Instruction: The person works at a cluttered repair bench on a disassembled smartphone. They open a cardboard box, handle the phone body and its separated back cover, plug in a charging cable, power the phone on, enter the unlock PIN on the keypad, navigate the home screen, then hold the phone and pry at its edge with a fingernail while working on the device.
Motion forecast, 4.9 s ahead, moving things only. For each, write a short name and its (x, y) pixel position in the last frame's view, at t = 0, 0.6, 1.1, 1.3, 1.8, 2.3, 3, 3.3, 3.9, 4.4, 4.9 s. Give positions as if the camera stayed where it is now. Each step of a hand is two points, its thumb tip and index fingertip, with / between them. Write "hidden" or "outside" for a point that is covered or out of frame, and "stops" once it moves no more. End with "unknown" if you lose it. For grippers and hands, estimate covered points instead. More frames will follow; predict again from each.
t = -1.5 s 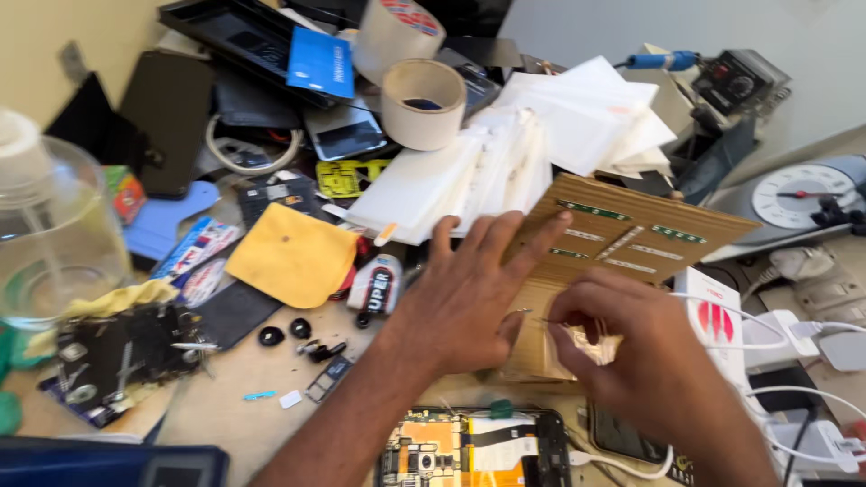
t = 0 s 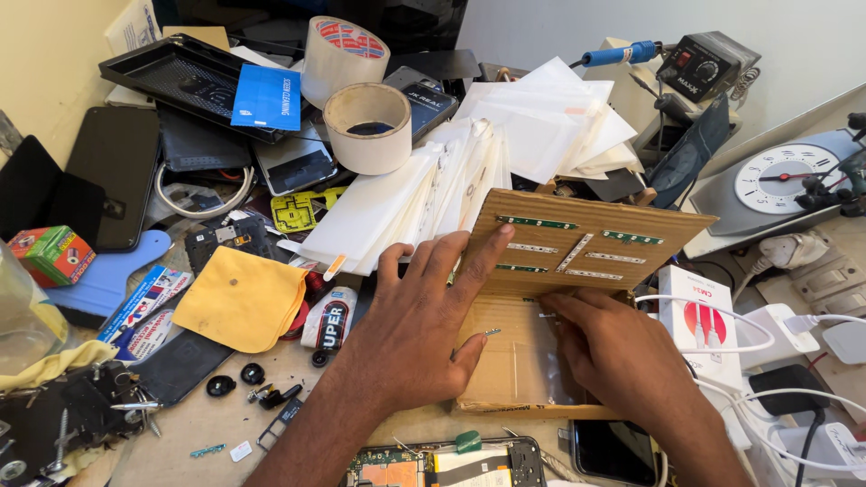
brown cardboard box: (562, 304) (557, 293) (556, 289) (554, 286) (555, 290) (518, 279) (568, 250) (562, 324) (554, 336) (547, 341) (548, 342)
tiny green button strip: hidden hidden hidden hidden (582, 353) (437, 382) (274, 416) (216, 428) stops
left hand: (481, 344)/(498, 227) (477, 337)/(495, 219) (475, 332)/(496, 216) (473, 333)/(494, 214) (477, 326)/(495, 209) (518, 281)/(529, 217) (522, 281)/(526, 228) (476, 288)/(496, 249) (464, 295)/(475, 274) (465, 301)/(477, 276) (466, 302)/(476, 280)
right hand: (564, 332)/(548, 298) (538, 324)/(527, 299) (521, 315)/(518, 304) (518, 318)/(520, 317) (601, 358)/(579, 365) (283, 364)/(280, 352) (404, 386)/(386, 356) (669, 384)/(658, 354) (577, 424)/(588, 393) (556, 432)/(567, 386) (558, 427)/(572, 385)

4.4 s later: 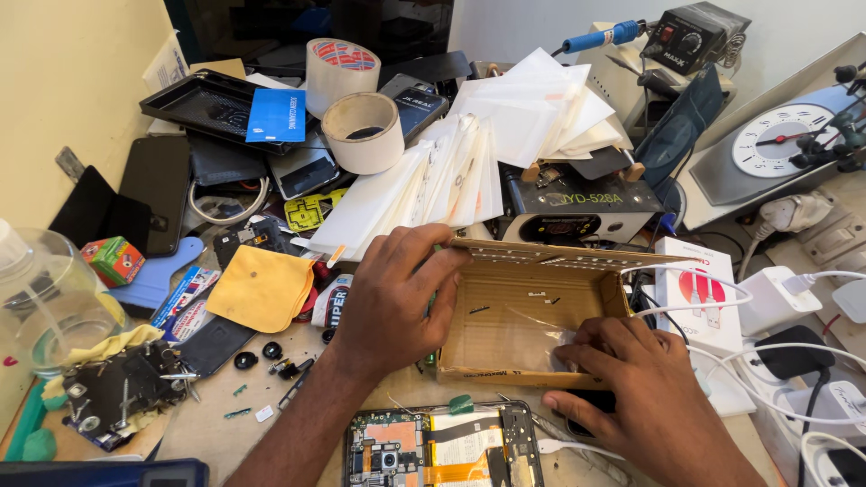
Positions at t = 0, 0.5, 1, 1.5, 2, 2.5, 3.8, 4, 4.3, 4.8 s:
brown cardboard box: (530, 314) (532, 314) (532, 312) (549, 321) (542, 335) (562, 351) (603, 327) (619, 350) (610, 374) (610, 374)
left hand: (451, 282)/(458, 258) (451, 283)/(456, 261) (453, 281)/(457, 262) (461, 292)/(465, 279) (463, 310)/(457, 298) (479, 317)/(469, 310) (523, 422)/(506, 409) (520, 436)/(511, 402) (508, 451)/(496, 433) outside
right hand: (554, 402)/(566, 360) (557, 398)/(571, 358) (548, 393)/(564, 366) (563, 395)/(584, 363) (565, 409)/(583, 366) (582, 425)/(597, 382) (616, 387)/(631, 353) (666, 425)/(681, 393) (725, 461)/(733, 450) outside

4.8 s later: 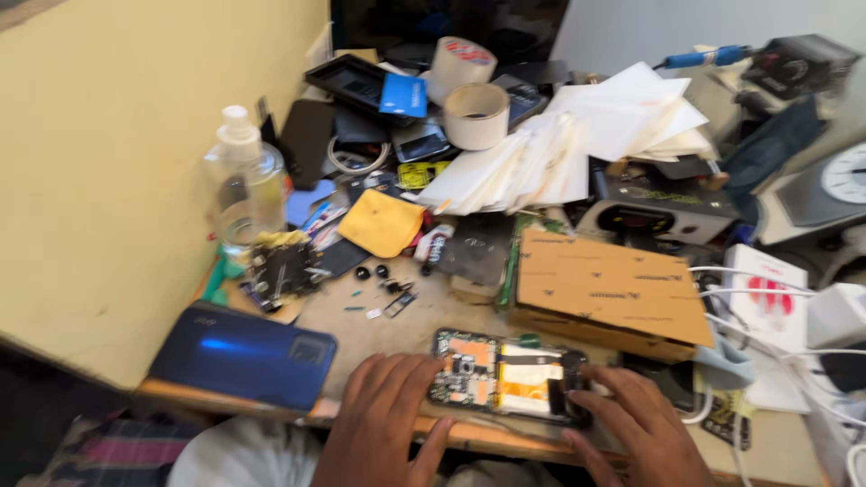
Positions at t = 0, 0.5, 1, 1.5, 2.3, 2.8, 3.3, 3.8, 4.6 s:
opened smartphone without back cover: (509, 377) (497, 384) (494, 388) (547, 365) (526, 409) (504, 414) (498, 407) stops
left hand: (442, 428)/(434, 363) (446, 423)/(442, 348) (445, 420)/(445, 352) (475, 349)/(440, 297) (481, 441)/(474, 371) (487, 425)/(491, 398) (487, 415)/(491, 390) (489, 420)/(491, 391) (492, 423)/(493, 397)
right hand: (572, 438)/(579, 396) (533, 435)/(525, 347) (529, 441)/(516, 341) (595, 385)/(555, 340) (576, 451)/(565, 364) (546, 430)/(536, 388) (532, 413)/(534, 391) (530, 413)/(524, 394) (530, 412)/(536, 404)

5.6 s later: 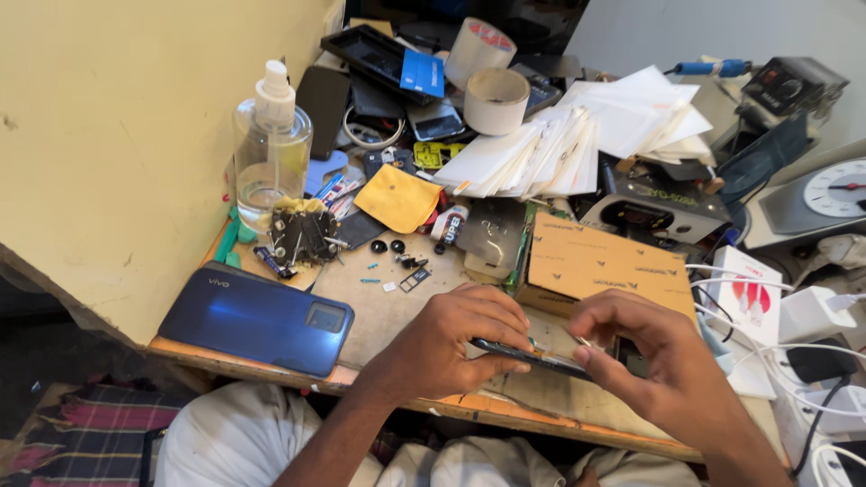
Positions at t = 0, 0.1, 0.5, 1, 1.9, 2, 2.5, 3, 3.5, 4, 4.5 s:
opened smartphone without back cover: (544, 360) (555, 366) (593, 402) (625, 409) (615, 395) (616, 396) (620, 397) (653, 372) (708, 352) (756, 334) (764, 341)
left hand: (519, 376)/(525, 349) (531, 384)/(538, 359) (556, 401)/(595, 406) (609, 444)/(597, 425) (598, 472)/(593, 457) (601, 472)/(599, 458) (608, 472)/(603, 460) (635, 458)/(624, 445) (658, 425)/(672, 416) (787, 345)/(828, 315) (791, 352)/(834, 327)
right hand: (575, 362)/(576, 341) (600, 376)/(603, 364) (604, 437)/(610, 425) (614, 440)/(630, 439) (615, 477)/(635, 478) (617, 478)/(637, 482) (621, 480)/(637, 473) (646, 470)/(667, 470) (669, 447)/(689, 440) (777, 371)/(784, 371) (784, 375)/(795, 375)

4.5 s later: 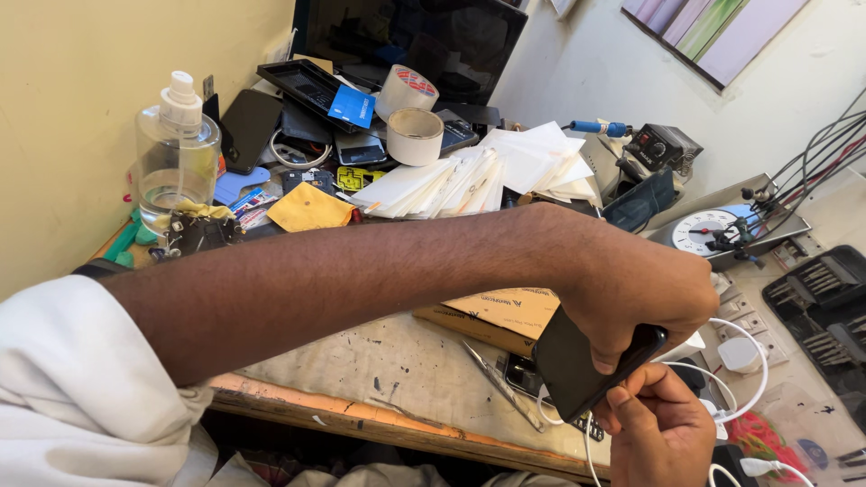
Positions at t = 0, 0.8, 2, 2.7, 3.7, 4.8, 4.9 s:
opened smartphone without back cover: (591, 358) (592, 360) (593, 362) (591, 372) (587, 383) (528, 392) (512, 389)
white charging cable: (547, 411) (547, 411) (547, 411) (547, 411) (547, 411) (547, 411) (593, 427)
left hand: (593, 363)/(621, 341) (597, 366)/(621, 347) (594, 365)/(616, 341) (591, 365)/(611, 348) (637, 284)/(638, 243) (498, 393)/(499, 362) (492, 395)/(488, 367)
right hand: (617, 392)/(625, 392) (620, 393)/(628, 393) (619, 396)/(626, 391) (630, 402)/(647, 362) (607, 392)/(570, 392) (637, 386)/(645, 377) (596, 439)/(604, 426)

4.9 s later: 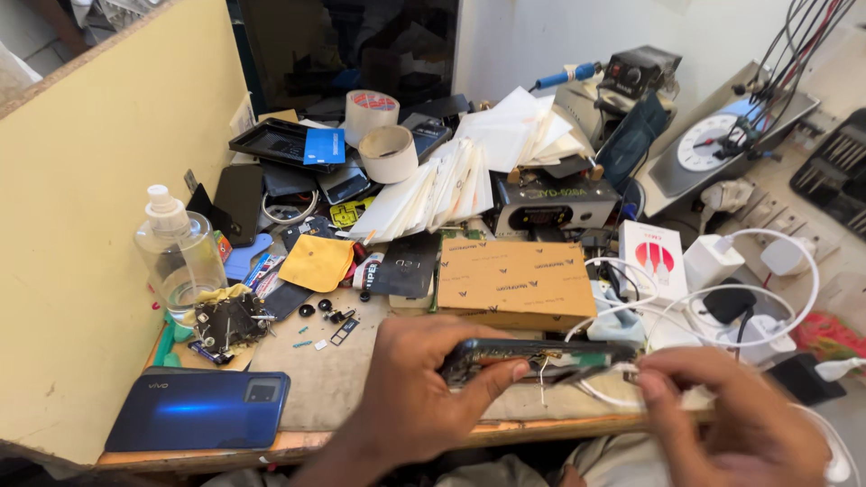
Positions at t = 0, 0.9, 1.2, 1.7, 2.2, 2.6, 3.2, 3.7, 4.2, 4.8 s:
opened smartphone without back cover: (541, 360) (522, 380) (524, 387) (517, 387) (512, 384) (515, 389) (513, 393) (515, 391) (514, 392) (506, 392)
white charging cable: (629, 373) (571, 287) (572, 291) (570, 292) (572, 279) (587, 288) (589, 291) (591, 286) (588, 284) (582, 281)
left hand: (524, 371)/(512, 346) (508, 424)/(517, 402) (495, 434)/(511, 398) (482, 432)/(500, 393) (497, 428)/(507, 411) (488, 433)/(498, 397) (473, 441)/(494, 399) (487, 450)/(497, 399) (494, 439)/(501, 403) (496, 435)/(510, 420)
right hand: (651, 381)/(656, 365) (575, 438)/(547, 420) (563, 441)/(544, 430) (561, 452)/(544, 443) (558, 451)/(538, 455) (567, 461)/(515, 438) (583, 462)/(522, 439) (583, 456)/(517, 434) (559, 453)/(511, 430) (552, 441)/(542, 466)

